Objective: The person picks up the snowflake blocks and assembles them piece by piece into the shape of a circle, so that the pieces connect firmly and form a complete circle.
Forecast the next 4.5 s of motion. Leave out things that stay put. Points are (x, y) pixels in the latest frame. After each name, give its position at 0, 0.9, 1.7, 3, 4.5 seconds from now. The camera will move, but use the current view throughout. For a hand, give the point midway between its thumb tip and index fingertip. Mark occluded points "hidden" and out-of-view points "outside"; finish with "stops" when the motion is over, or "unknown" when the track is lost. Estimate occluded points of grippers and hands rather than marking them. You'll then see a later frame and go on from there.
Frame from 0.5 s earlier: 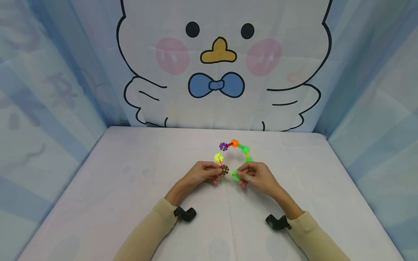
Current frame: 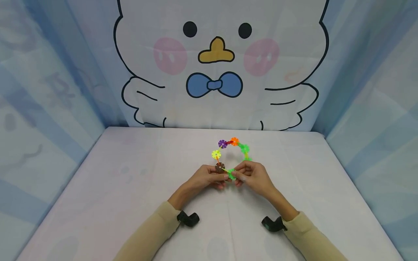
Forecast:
right hand: (234, 172) (247, 159) (243, 167) (241, 167) unknown

